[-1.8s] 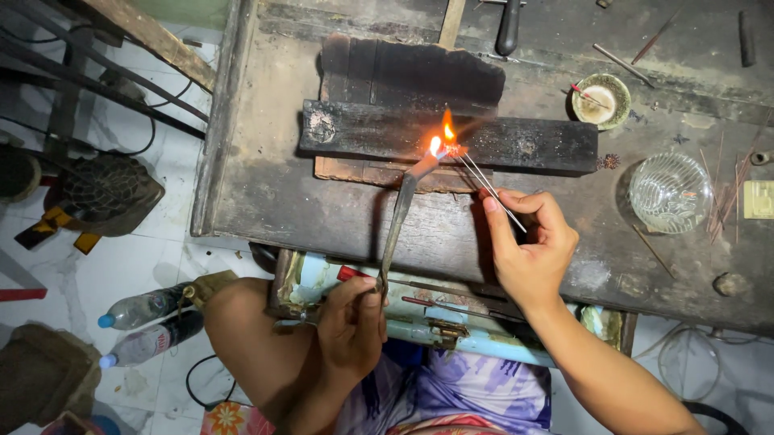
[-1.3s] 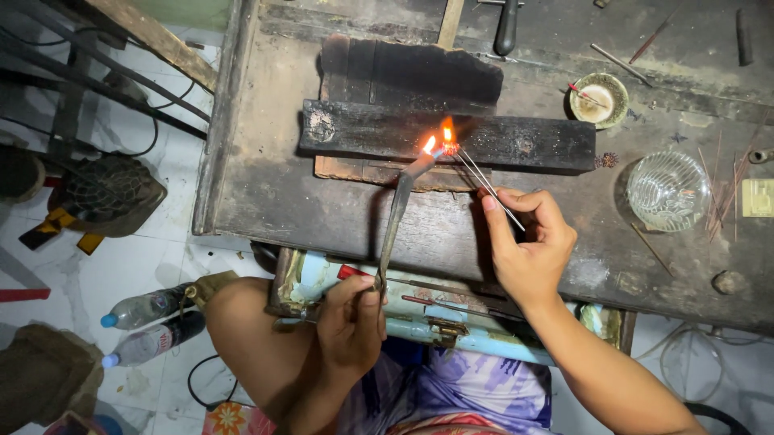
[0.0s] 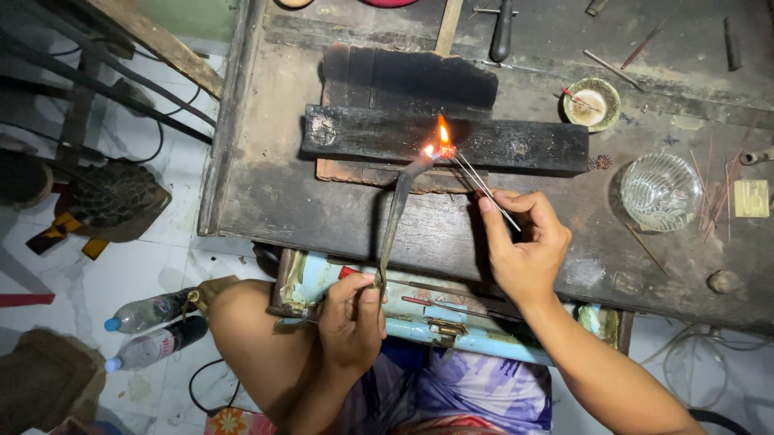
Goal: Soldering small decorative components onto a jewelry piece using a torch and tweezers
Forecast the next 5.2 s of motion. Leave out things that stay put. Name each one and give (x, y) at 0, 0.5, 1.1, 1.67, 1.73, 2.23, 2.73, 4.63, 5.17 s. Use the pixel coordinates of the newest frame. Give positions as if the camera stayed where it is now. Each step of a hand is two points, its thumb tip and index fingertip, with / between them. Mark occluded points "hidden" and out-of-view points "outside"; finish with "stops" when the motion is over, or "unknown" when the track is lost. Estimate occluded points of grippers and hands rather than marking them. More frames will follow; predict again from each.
gas soldering torch: (391, 230) (392, 231) (392, 231) (391, 232) (391, 232) (390, 232) (388, 234) hidden (282, 227)
metal tweezers: (486, 192) (488, 193) (487, 191) (487, 191) (487, 191) (486, 191) (487, 191) (502, 257) (496, 224)
left hand: (369, 295)/(369, 278) (370, 295)/(371, 278) (370, 295)/(371, 279) (370, 296)/(371, 279) (370, 296)/(371, 279) (369, 295)/(370, 279) (369, 293)/(370, 278) (254, 316)/(238, 296) (289, 286)/(284, 272)
right hand: (489, 202)/(500, 210) (489, 201)/(500, 210) (490, 201)/(500, 209) (489, 200)/(499, 210) (489, 199)/(499, 209) (488, 200)/(499, 209) (491, 200)/(502, 210) (486, 256)/(491, 254) (484, 226)/(494, 226)

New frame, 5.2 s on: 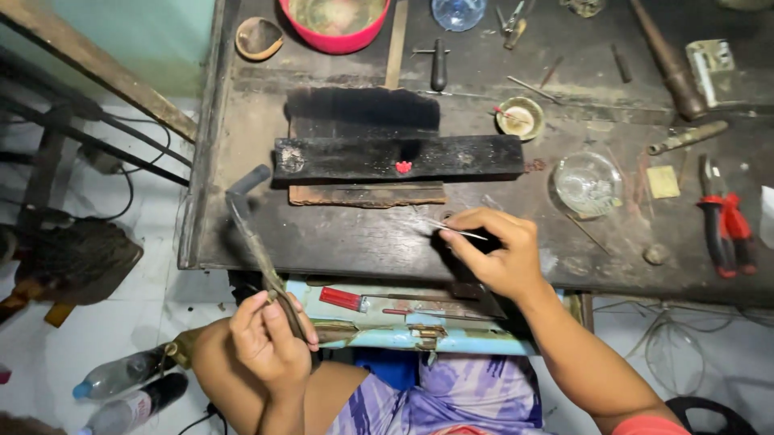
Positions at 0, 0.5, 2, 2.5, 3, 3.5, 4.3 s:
gas soldering torch: (260, 256) (73, 284) hidden hidden hidden hidden hidden
metal tweezers: (453, 230) (455, 209) (361, 150) (373, 148) (378, 153) (404, 173) (472, 234)
small ornate jewelry piece: (404, 167) (404, 167) (404, 167) (404, 167) (407, 170) (405, 145) (447, 205)
left hand: (271, 311)/(265, 298) (80, 271)/(98, 279) (351, 157)/(356, 151) (362, 147)/(364, 143) (370, 150)/(369, 154) (405, 194)/(407, 189) (483, 245)/(476, 249)
right hand: (444, 233)/(452, 232) (453, 216)/(467, 221) (417, 270)/(419, 268) (419, 261)/(421, 261) (422, 258)/(426, 259) (450, 262)/(452, 256) (493, 255)/(496, 250)

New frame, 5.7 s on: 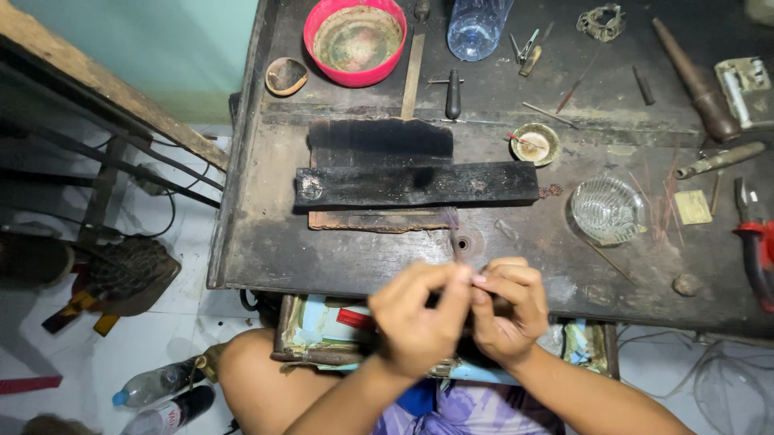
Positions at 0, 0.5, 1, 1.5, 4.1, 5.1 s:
metal tweezers: (460, 256) (379, 166) (398, 169) (393, 157) (396, 214) (399, 215)
small ornate jewelry piece: (450, 217) (406, 184) (417, 196) stops
left hand: (458, 271)/(457, 277) (368, 150)/(368, 158) (388, 151)/(387, 169) (368, 152)/(371, 152) (375, 223)/(372, 211) (379, 226)/(374, 212)
right hand: (480, 293)/(483, 280) (460, 294)/(464, 285) (449, 303)/(449, 292) (435, 311)/(434, 306) unknown

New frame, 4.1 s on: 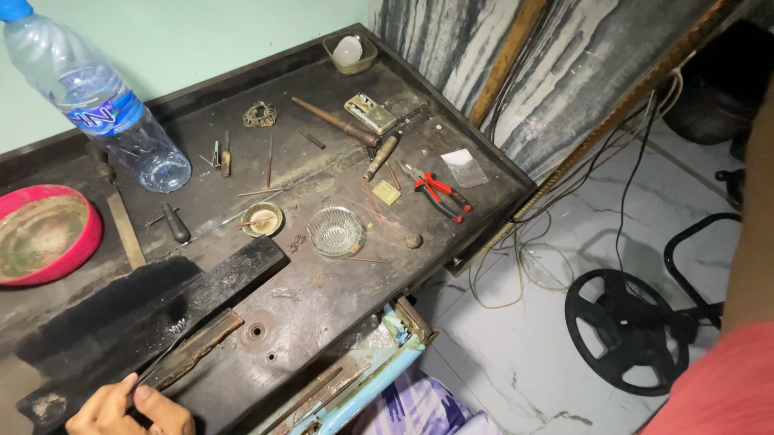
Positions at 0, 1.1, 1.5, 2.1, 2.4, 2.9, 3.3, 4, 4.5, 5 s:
metal tweezers: (155, 361) (151, 363) (141, 364) (90, 376) (97, 365) (109, 361) (113, 362) (110, 359) (106, 357) (104, 358)
left hand: (135, 387)/(124, 379) (128, 389)/(120, 380) (116, 391)/(114, 379) (62, 400)/(76, 385) (70, 385)/(82, 371) (82, 381)/(98, 365) (85, 385)/(100, 369) (84, 380)/(99, 367) (79, 382)/(94, 365) (82, 379)/(92, 364)

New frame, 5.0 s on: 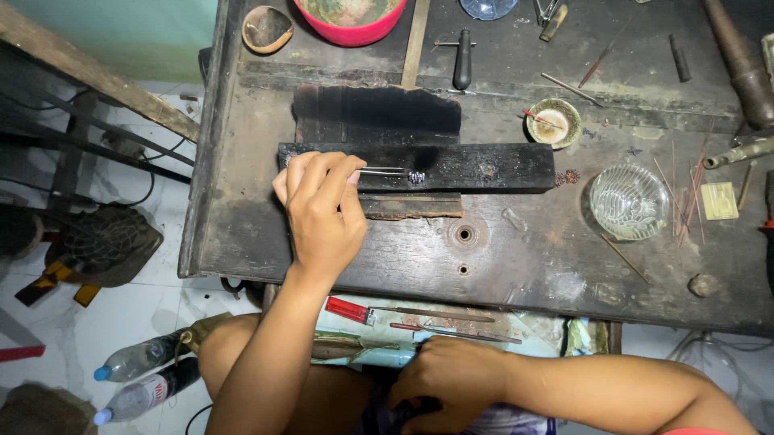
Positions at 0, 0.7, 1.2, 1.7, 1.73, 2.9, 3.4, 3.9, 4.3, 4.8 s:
metal tweezers: (374, 170) (378, 171) (378, 171) (377, 171) (377, 171) (378, 172) (379, 170) (376, 171) (368, 169) (376, 197)
left hand: (349, 175)/(362, 169) (354, 173)/(370, 171) (355, 174)/(369, 169) (353, 175)/(367, 171) (353, 175)/(367, 172) (354, 174)/(368, 170) (355, 176)/(370, 170) (353, 173)/(366, 168) (340, 179)/(350, 168) (373, 198)/(366, 199)
right hand: (405, 432)/(392, 413) (403, 433)/(392, 412) (402, 434)/(390, 412) (402, 434)/(389, 412) (402, 434)/(388, 412) (403, 434)/(388, 411) outside/(387, 413) outside/(388, 415) (557, 253)/(605, 201) (600, 235)/(692, 163)

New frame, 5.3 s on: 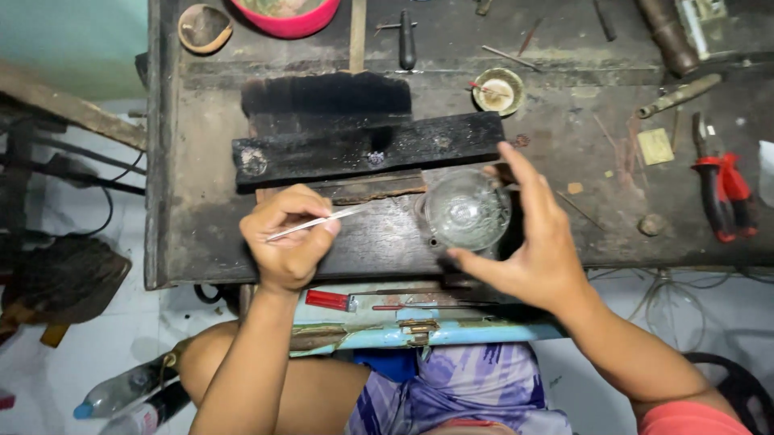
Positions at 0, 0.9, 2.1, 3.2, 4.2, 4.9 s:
metal tweezers: (317, 221) (365, 241) (370, 240) (322, 179) (333, 178) (334, 178)
round ribbed glass dish: (466, 210) (414, 221) stops
left hand: (335, 218)/(326, 215) (375, 236)/(371, 239) (379, 236)/(375, 238) (334, 172)/(328, 176) (342, 171)/(340, 176) (342, 171)/(340, 175)
right hand: (454, 250)/(504, 148) (404, 258)/(438, 182) (405, 258)/(435, 187) stops

